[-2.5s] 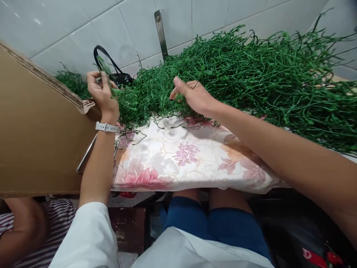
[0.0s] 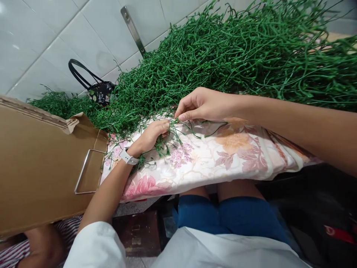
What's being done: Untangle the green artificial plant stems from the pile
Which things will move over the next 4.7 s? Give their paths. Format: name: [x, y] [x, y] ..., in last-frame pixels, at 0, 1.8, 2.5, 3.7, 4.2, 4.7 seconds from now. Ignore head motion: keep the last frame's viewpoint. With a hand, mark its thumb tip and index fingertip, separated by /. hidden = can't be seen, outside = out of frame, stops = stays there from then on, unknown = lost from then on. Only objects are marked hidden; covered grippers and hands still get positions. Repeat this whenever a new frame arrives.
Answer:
tangled bunch of green artificial stems: [166, 136] hidden [160, 145] [160, 151] [153, 145] [160, 151]
right hand: [176, 124]/[178, 122] [189, 123]/[201, 120] [175, 133]/[179, 134] unknown

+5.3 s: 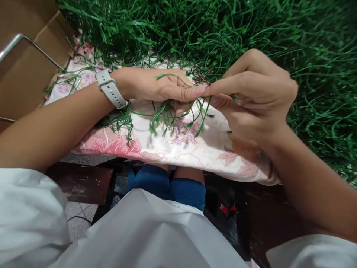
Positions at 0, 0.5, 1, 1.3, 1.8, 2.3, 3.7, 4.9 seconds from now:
tangled bunch of green artificial stems: [166, 112] [163, 113] [162, 117] [158, 120] [156, 112] [160, 117] [151, 115] [153, 115]
green artificial stem: hidden hidden [202, 115] [207, 97] hidden hidden hidden hidden
left hand: [219, 108]/[176, 115] [203, 120]/[181, 115] [204, 124]/[177, 121] [192, 133]/[172, 133] [196, 121]/[187, 123] [190, 125]/[186, 125] [187, 130]/[180, 126] [184, 126]/[178, 124]
right hand: [211, 97]/[201, 102] [202, 105]/[201, 108] [207, 103]/[201, 113] [205, 113]/[215, 120] [236, 80]/[226, 66] [192, 107]/[183, 101] [202, 110]/[193, 95] [220, 102]/[209, 100]

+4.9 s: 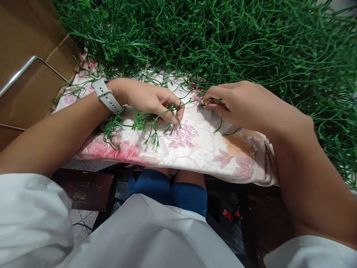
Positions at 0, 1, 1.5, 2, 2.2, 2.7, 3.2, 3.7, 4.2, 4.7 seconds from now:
tangled bunch of green artificial stems: [151, 121] [156, 123] [151, 122] [156, 126] [156, 127] [157, 123] [155, 124] [158, 124] [157, 123] [165, 117]
green artificial stem: [211, 103] [199, 97] hidden hidden hidden hidden hidden hidden hidden hidden
left hand: [179, 131]/[174, 129] [193, 121]/[173, 125] [188, 119]/[169, 125] [189, 120]/[176, 124] [185, 122]/[177, 124] [194, 119]/[179, 124] [194, 117]/[172, 118] [188, 117]/[174, 120] [183, 125]/[183, 118] [186, 125]/[185, 118]
right hand: [213, 108]/[203, 106] [196, 106]/[205, 113] [255, 57]/[267, 55] [191, 108]/[190, 102] [193, 105]/[189, 109] [201, 93]/[213, 96] [263, 33]/[279, 53] [231, 61]/[230, 63] [251, 56]/[239, 62] [205, 91]/[204, 96]

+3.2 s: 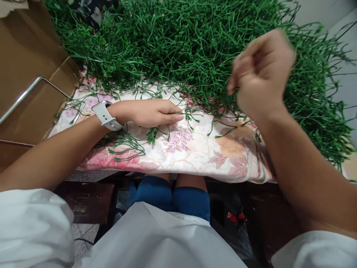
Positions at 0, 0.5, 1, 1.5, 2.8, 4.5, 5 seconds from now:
tangled bunch of green artificial stems: [152, 131] [155, 130] [154, 130] [161, 124] [160, 119] hidden hidden
left hand: [187, 123]/[167, 125] [182, 123]/[169, 127] [178, 131]/[178, 124] [180, 130]/[179, 124] [182, 119]/[164, 115] unknown
right hand: [236, 53]/[252, 66] [213, 75]/[214, 74] [231, 68]/[222, 73] [195, 99]/[195, 103] [192, 101]/[196, 106] unknown

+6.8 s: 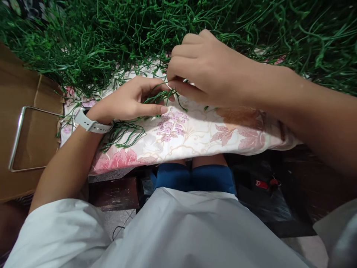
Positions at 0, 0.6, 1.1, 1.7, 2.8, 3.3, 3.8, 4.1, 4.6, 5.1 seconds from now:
tangled bunch of green artificial stems: [148, 104] [135, 122] [135, 125] [125, 126] [138, 118] [146, 105] [145, 98] [142, 108] [141, 121] [139, 126]
green artificial stem: hidden [173, 91] [168, 110] [189, 101] hidden hidden hidden hidden hidden hidden
green artificial stem: hidden hidden hidden hidden hidden hidden [169, 74] [167, 81] [168, 106] [172, 108]
right hand: [170, 78]/[173, 84] [164, 106]/[174, 113] [163, 125]/[179, 126] [182, 97]/[191, 96] unknown

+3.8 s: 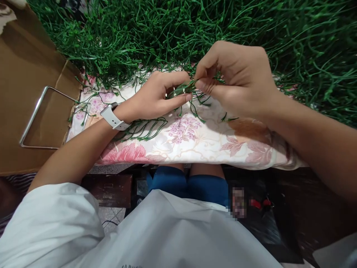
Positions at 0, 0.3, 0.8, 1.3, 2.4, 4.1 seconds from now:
tangled bunch of green artificial stems: [167, 98] [164, 107] [164, 118] [159, 123] [161, 114] [156, 99]
green artificial stem: [195, 80] [193, 86] [193, 109] [199, 111] [193, 101] [219, 59]
left hand: [194, 98]/[184, 100] [188, 115]/[173, 115] unknown
right hand: [191, 85]/[200, 86] [188, 104]/[198, 101] [192, 129]/[201, 127] [198, 134]/[209, 129] [185, 95]/[212, 104] [189, 80]/[217, 88]

